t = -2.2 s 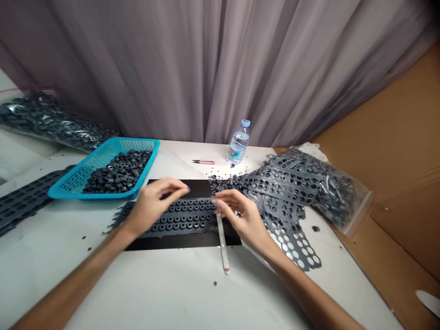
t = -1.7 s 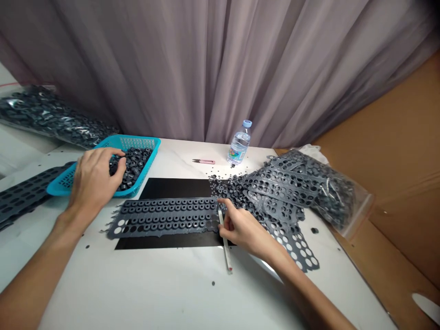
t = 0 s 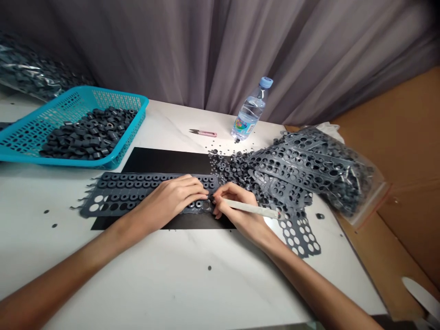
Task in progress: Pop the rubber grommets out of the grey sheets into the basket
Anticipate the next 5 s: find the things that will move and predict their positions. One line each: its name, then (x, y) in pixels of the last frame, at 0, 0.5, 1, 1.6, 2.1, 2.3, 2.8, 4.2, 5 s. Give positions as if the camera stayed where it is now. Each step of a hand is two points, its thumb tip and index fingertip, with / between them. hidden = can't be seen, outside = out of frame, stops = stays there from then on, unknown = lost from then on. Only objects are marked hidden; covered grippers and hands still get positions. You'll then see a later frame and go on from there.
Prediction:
white craft knife: (246, 207) (245, 208) (242, 210) (245, 206) (242, 208) (242, 209) (260, 203) (248, 207) (241, 228)
black rubber grommet: hidden hidden hidden hidden hidden (205, 186) (199, 186) (208, 194) (208, 195)
left hand: (203, 192)/(208, 199) (205, 193)/(209, 200) (204, 199)/(207, 200) (203, 194)/(210, 197) (203, 200)/(208, 201) (203, 183)/(203, 185) (198, 183)/(205, 179) (204, 193)/(213, 190) (204, 195)/(215, 190)
right hand: (216, 199)/(217, 200) (216, 199)/(217, 201) (215, 200)/(216, 204) (216, 198)/(217, 200) (215, 201)/(216, 204) (215, 201)/(218, 204) (228, 188)/(228, 191) (218, 195)/(219, 198) (217, 200)/(210, 196)

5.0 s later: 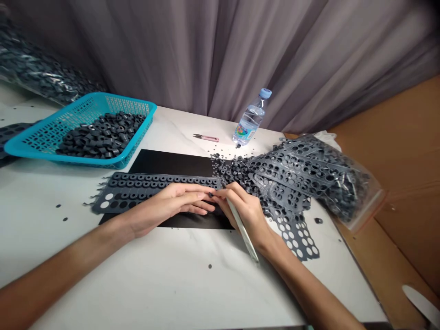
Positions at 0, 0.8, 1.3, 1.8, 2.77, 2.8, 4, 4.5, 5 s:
white craft knife: (241, 226) (257, 192) (262, 216) (246, 212) (243, 217) (243, 217) (261, 205) (260, 210) (259, 218)
black rubber grommet: hidden hidden hidden hidden (191, 162) (192, 162) (212, 197) (211, 196) (214, 203)
left hand: (207, 194)/(217, 191) (201, 206)/(208, 200) (203, 208)/(207, 204) (203, 207)/(208, 206) (194, 176)/(195, 177) (190, 168)/(191, 169) (207, 196)/(216, 192) (207, 194)/(217, 192) (213, 200)/(218, 202)
right hand: (219, 200)/(212, 196) (251, 168)/(250, 168) (235, 186)/(234, 184) (219, 208)/(219, 207) (216, 210)/(220, 214) (216, 210)/(220, 213) (230, 189)/(231, 193) (226, 192)/(227, 194) (221, 201)/(218, 202)

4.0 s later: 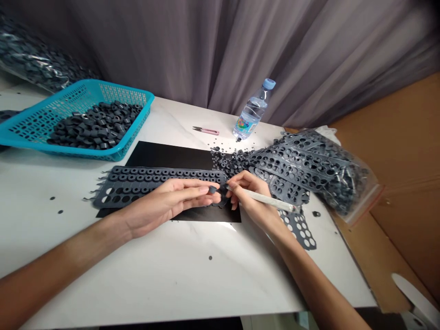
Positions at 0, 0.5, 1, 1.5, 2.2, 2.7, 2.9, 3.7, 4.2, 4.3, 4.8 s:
white craft knife: (261, 198) (260, 203) (260, 210) (266, 209) (262, 211) (263, 214) (267, 209) (263, 210) (262, 214) (263, 214) (267, 208)
black rubber grommet: (212, 190) (212, 189) (214, 196) (214, 198) (215, 202) stops
left hand: (208, 188)/(217, 185) (208, 186)/(217, 185) (213, 193)/(218, 195) (213, 194)/(216, 195) (216, 199)/(214, 203) (216, 201)/(215, 204) (216, 198)/(216, 203) (216, 200)/(217, 200) (216, 203)/(215, 205) (216, 203)/(215, 205) (214, 199)/(214, 203)
right hand: (230, 182)/(231, 186) (227, 184)/(227, 187) (222, 194)/(218, 195) (223, 196)/(220, 199) (221, 201)/(219, 205) (221, 202)/(219, 205) (225, 199)/(224, 203) (222, 203)/(220, 208) (219, 207)/(220, 212) (220, 207)/(220, 212) (224, 201)/(222, 206)

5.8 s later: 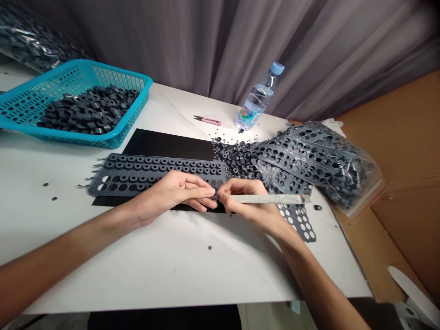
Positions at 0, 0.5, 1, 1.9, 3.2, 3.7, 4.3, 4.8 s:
white craft knife: (265, 199) (266, 197) (264, 197) (265, 197) (268, 197) (274, 194) (267, 215) (253, 205)
black rubber grommet: (215, 195) (214, 194) (214, 195) (214, 194) (214, 193) (214, 194) (147, 113) hidden
left hand: (217, 192)/(217, 197) (216, 189)/(216, 196) (217, 191)/(215, 197) (217, 190)/(216, 197) (217, 187)/(215, 197) (216, 189)/(214, 197) (145, 115)/(147, 115) (140, 133)/(135, 136)
right hand: (221, 197)/(221, 202) (222, 196)/(221, 200) (221, 197)/(220, 203) (218, 197)/(218, 200) (223, 191)/(221, 196) (231, 178)/(229, 184) (237, 179)/(229, 180) (230, 178)/(228, 178)

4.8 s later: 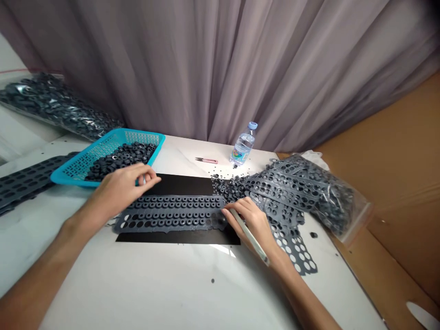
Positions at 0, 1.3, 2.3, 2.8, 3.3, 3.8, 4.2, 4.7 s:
grey rubber grommet sheet: (170, 214) (185, 210) (185, 197) stops
white craft knife: (248, 235) (239, 264) (251, 226) (247, 247) (249, 235) (258, 226) (240, 237) (233, 237)
left hand: (157, 179)/(152, 181) (181, 174)/(183, 179) (191, 192)/(189, 173) (199, 232)/(200, 227) (198, 232)/(198, 226) (198, 229)/(198, 229) (192, 228)/(198, 228) (194, 226)/(198, 230)
right hand: (227, 210)/(226, 211) (207, 240)/(210, 240) (227, 214)/(227, 217) (217, 232)/(222, 232) (232, 210)/(234, 214) (244, 201)/(246, 206) (214, 222)/(215, 221) (205, 229)/(208, 232)

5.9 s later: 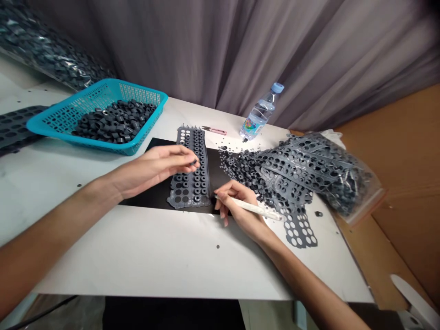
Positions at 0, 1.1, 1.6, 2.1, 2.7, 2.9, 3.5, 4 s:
white craft knife: (249, 206) (251, 208) (241, 212) (236, 210) (235, 217) (238, 214) (239, 212) (240, 210)
black rubber grommet: (195, 162) (167, 125) hidden hidden hidden hidden hidden hidden
left hand: (194, 156)/(196, 159) (165, 124)/(171, 124) (180, 159)/(177, 162) (196, 199)/(199, 201) (199, 195)/(199, 200) (196, 197)/(200, 200) stops
right hand: (219, 193)/(220, 196) (222, 189)/(223, 196) (212, 203)/(213, 205) (209, 204)/(208, 205) (207, 205)/(209, 210) (208, 202)/(209, 206) (208, 205)/(209, 206) (211, 200)/(212, 202)

